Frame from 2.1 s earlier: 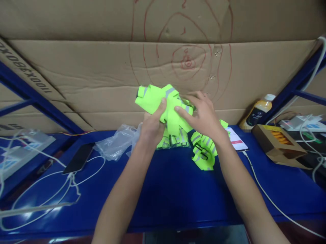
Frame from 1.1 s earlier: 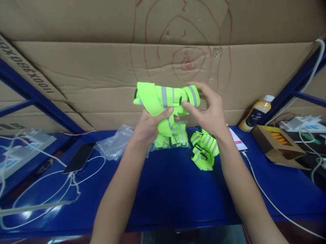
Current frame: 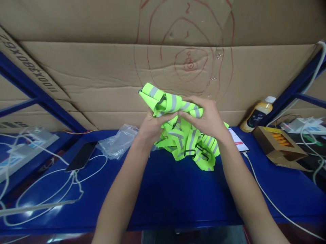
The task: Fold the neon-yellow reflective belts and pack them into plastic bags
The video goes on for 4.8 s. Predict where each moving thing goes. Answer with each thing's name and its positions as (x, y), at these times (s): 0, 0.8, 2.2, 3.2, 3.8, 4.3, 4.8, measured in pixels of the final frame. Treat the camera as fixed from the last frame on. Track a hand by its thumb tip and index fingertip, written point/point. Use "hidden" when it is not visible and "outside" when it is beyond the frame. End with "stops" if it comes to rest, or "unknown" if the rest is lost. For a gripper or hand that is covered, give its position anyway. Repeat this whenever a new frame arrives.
neon-yellow reflective belt with black buckle: (174, 117) (172, 127) (175, 138) (182, 143) (179, 145) stops
left hand: (181, 112)/(173, 104) (167, 101)/(164, 101) (173, 116)/(172, 108) (112, 87)/(104, 94) unknown
right hand: (178, 112)/(178, 104) (180, 117)/(189, 86) (180, 103)/(186, 113) (256, 81)/(261, 82) unknown

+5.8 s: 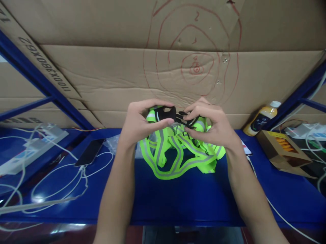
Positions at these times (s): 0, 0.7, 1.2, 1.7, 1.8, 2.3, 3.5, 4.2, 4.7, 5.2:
neon-yellow reflective belt with black buckle: (177, 144) (180, 147) (184, 147) (184, 140) (183, 140) (179, 136) (179, 117) (181, 119) (187, 124) (188, 114)
left hand: (176, 122)/(174, 108) (180, 111)/(182, 118) (185, 115)/(186, 113) (175, 102)/(173, 118) (179, 111)/(175, 119) (179, 114)/(175, 110) (170, 101)/(176, 109) (188, 123)/(182, 116) (193, 133)/(192, 124) (183, 130)/(185, 117)
right hand: (185, 129)/(187, 125) (185, 127)/(176, 106) (184, 129)/(184, 115) (192, 114)/(182, 112) (192, 115)/(179, 112) (187, 121)/(186, 113) (199, 111)/(190, 103) (189, 126)/(191, 122) (197, 127)/(200, 122) (202, 109)/(201, 105)

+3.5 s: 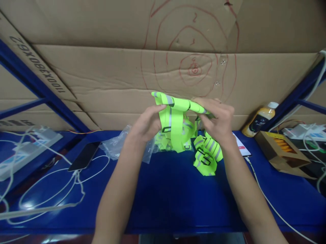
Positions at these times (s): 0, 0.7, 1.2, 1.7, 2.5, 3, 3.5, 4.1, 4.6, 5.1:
neon-yellow reflective belt with black buckle: (178, 119) (180, 120) (186, 125) (187, 115) (188, 130) (181, 134) (173, 130) (176, 124) (181, 125) (180, 125)
left hand: (169, 101)/(175, 110) (187, 124)/(181, 118) (192, 134)/(191, 125) (182, 132)/(184, 118) (193, 133)/(181, 123) (180, 119)/(179, 124) (179, 132)/(176, 116) (185, 128)/(175, 125) (185, 132)/(173, 126) (190, 132)/(180, 120)
right hand: (198, 112)/(189, 104) (188, 127)/(190, 123) (196, 128)/(199, 123) (201, 110)/(200, 106) (191, 134)/(195, 126) (190, 123)/(174, 120) (181, 133)/(174, 114) (181, 123)/(177, 109) (181, 133)/(175, 122) (184, 130)/(182, 128)

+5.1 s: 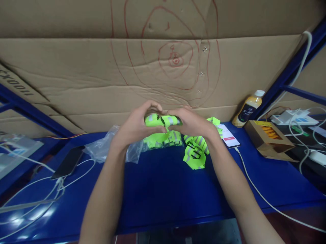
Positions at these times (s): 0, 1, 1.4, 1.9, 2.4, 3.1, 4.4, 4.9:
neon-yellow reflective belt with black buckle: (161, 122) (149, 119) (148, 111) (165, 124) (160, 129) (168, 121) (162, 115) (168, 114)
left hand: (170, 128)/(162, 116) (148, 114)/(154, 114) (155, 124)/(151, 111) (166, 139)/(163, 121) (158, 113)/(171, 124) (168, 127)/(166, 117) (151, 115)/(162, 106) (154, 110)/(154, 105)
right hand: (168, 127)/(165, 124) (167, 114)/(149, 110) (160, 121)/(150, 110) (166, 131)/(164, 116) (160, 129)/(164, 118) (174, 121)/(172, 113) (176, 127)/(170, 96) (180, 107)/(184, 94)

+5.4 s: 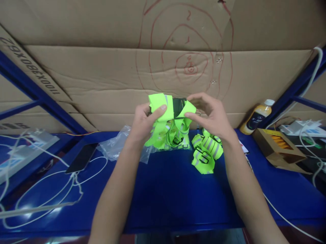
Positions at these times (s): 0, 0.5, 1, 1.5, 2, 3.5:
neon-yellow reflective belt with black buckle: (171, 119) (170, 118) (177, 123) (178, 131) (187, 111) (180, 134)
left hand: (170, 106)/(166, 110) (169, 102)/(168, 108) (146, 101)/(151, 108) (175, 116)/(166, 112) (168, 106)/(166, 95) (180, 118)/(181, 108)
right hand: (185, 116)/(187, 102) (183, 110)/(189, 102) (190, 105)/(194, 107) (186, 107)/(192, 110) (210, 95)/(204, 85) (180, 109)/(185, 109)

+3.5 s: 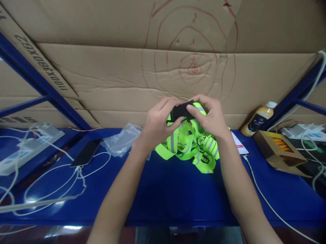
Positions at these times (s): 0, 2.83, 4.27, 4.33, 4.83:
left hand: (182, 117)/(184, 107) (160, 101)/(173, 97) (186, 117)/(186, 97) stops
right hand: (183, 108)/(188, 108) (202, 95)/(184, 93) (189, 99)/(179, 92) (189, 99)/(179, 92) (185, 117)/(182, 108)

